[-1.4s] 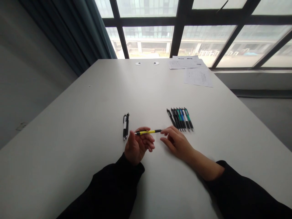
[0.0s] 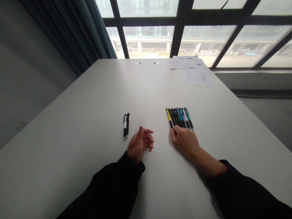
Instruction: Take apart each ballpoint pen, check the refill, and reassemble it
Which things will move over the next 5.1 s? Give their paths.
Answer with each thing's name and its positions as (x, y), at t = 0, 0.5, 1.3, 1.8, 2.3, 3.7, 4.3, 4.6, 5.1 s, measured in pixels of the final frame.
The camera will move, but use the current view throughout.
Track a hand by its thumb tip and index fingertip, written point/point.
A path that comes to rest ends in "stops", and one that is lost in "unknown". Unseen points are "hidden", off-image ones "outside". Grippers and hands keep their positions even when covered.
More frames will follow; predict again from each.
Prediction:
black ballpoint pen: (128, 125) (128, 125) (128, 125) (128, 123) (139, 128) (160, 130) stops
left hand: (144, 125)/(152, 133) (144, 125)/(152, 134) (151, 129)/(153, 135) (131, 128)/(128, 127) (135, 129)/(133, 129) (146, 130)/(145, 128) (145, 129)/(144, 128) (145, 129)/(144, 129) (144, 129)/(144, 133)
right hand: (172, 130)/(175, 135) (172, 130)/(175, 135) (171, 130)/(175, 136) (170, 131)/(174, 138) (163, 140)/(168, 146) (177, 130)/(177, 128) (176, 130)/(177, 129) (177, 130)/(177, 130) (177, 130)/(177, 132)

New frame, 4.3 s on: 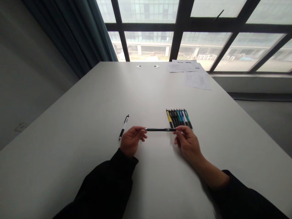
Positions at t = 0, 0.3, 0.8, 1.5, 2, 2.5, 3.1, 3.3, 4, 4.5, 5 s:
black ballpoint pen: (161, 130) (160, 130) (160, 131) (160, 132) (160, 133) (160, 134) (151, 138) (152, 138) (154, 158) stops
left hand: (146, 130)/(145, 129) (145, 129)/(144, 130) (145, 130)/(144, 134) (144, 130)/(145, 136) (144, 129)/(144, 138) (143, 129)/(143, 141) (137, 126)/(142, 131) (152, 137)/(154, 138) (163, 151)/(162, 160) (163, 150)/(165, 152) (163, 149)/(162, 155)
right hand: (176, 130)/(176, 130) (176, 130)/(176, 131) (176, 130)/(176, 133) (176, 130)/(177, 137) (176, 130)/(177, 138) (176, 129)/(177, 140) (164, 147)/(170, 154) (159, 157)/(166, 162) (167, 144)/(168, 152) (167, 145)/(165, 142) (165, 147)/(165, 148)

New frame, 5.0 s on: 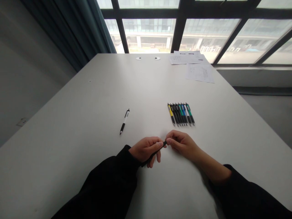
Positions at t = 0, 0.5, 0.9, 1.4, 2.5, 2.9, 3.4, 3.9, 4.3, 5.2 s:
black ballpoint pen: (155, 153) (155, 153) (154, 153) (152, 153) (151, 153) (151, 153) (151, 154) (151, 153) (151, 154) (138, 140)
left hand: (166, 143)/(165, 148) (166, 143)/(163, 149) (167, 145)/(164, 148) (165, 144)/(164, 148) (164, 143)/(160, 150) (164, 143)/(157, 153) (165, 145)/(160, 152) (164, 144)/(160, 151) (164, 145)/(160, 152) (142, 119)/(144, 124)
right hand: (167, 140)/(167, 141) (166, 142)/(166, 143) (166, 143)/(166, 144) (168, 141)/(167, 139) (168, 141)/(166, 140) (167, 140)/(164, 137) (172, 135)/(172, 136) (170, 138)/(168, 137) (171, 142)/(165, 135) (175, 144)/(173, 144)

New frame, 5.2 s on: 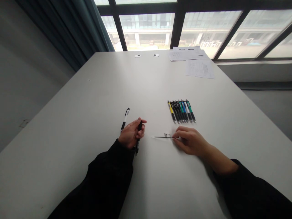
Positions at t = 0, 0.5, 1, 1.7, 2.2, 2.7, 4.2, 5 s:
black ballpoint pen: (139, 137) (139, 138) (144, 139) (157, 147) (161, 135) (161, 140) (162, 143) (162, 143)
left hand: (142, 117)/(145, 122) (142, 118)/(145, 122) (148, 130)/(154, 123) (158, 148)/(159, 143) (150, 133)/(149, 138) (151, 141)/(152, 136) (148, 135)/(147, 135) (156, 145)/(158, 141)
right hand: (176, 141)/(174, 141) (176, 140)/(175, 141) (175, 137)/(178, 140) (173, 141)/(171, 140) (176, 136)/(178, 141) (176, 145)/(177, 145) (178, 134)/(180, 138) (176, 140)/(174, 141)

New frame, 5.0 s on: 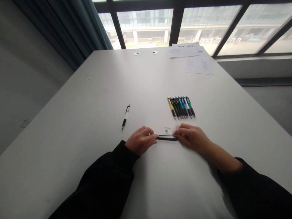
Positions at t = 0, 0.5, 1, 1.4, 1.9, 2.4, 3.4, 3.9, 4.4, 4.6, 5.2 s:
black ballpoint pen: (162, 139) (147, 121) (158, 131) (159, 133) (160, 133) (161, 135) (160, 133) (160, 133) (160, 134) stops
thin ink refill: (165, 135) (168, 127) (183, 120) (183, 122) (181, 124) (176, 128) hidden hidden hidden hidden hidden
small metal spring: (167, 128) (167, 128) (167, 128) (167, 128) (167, 128) (167, 128) (171, 128) (177, 125) (177, 124) (177, 124) (176, 128)
left hand: (156, 141)/(158, 137) (146, 127)/(147, 128) (153, 134)/(156, 134) (153, 135)/(156, 135) (154, 136)/(157, 136) (155, 138)/(158, 136) (155, 138)/(158, 137) (155, 139)/(157, 137) (155, 140)/(157, 137) stops
right hand: (176, 136)/(175, 137) (179, 132)/(180, 132) (193, 118)/(191, 120) (192, 117)/(193, 120) (191, 118)/(193, 122) (177, 134)/(175, 125) (172, 129)/(171, 127) (180, 125)/(180, 124) (181, 125)/(181, 123) (182, 124)/(180, 122) (177, 130)/(175, 127)

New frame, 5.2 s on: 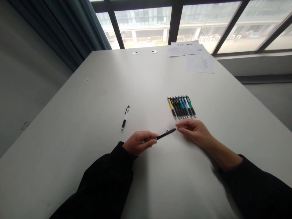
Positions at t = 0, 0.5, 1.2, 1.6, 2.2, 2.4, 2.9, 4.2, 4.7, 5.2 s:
black ballpoint pen: (162, 136) (161, 133) (161, 134) (161, 135) (161, 137) (161, 137) (161, 137) (161, 138) (160, 136) (157, 131)
silver pen tip cone: (167, 130) (172, 127) (178, 124) (177, 128) (176, 131) (176, 132) (176, 131) (177, 132) hidden hidden
left hand: (157, 141)/(159, 139) (157, 139)/(158, 138) (155, 139)/(157, 137) (156, 141)/(158, 138) (156, 142)/(159, 140) (156, 142)/(159, 139) (157, 142)/(159, 139) (157, 143)/(159, 139) (156, 141)/(156, 135) (152, 125)/(147, 113)
right hand: (178, 130)/(176, 127) (174, 134)/(171, 125) (180, 126)/(177, 122) (177, 129)/(174, 126) (176, 130)/(176, 132) (176, 132)/(178, 135) (177, 128)/(178, 135) (176, 130)/(181, 139) (175, 130)/(184, 141) (166, 143)/(164, 151)

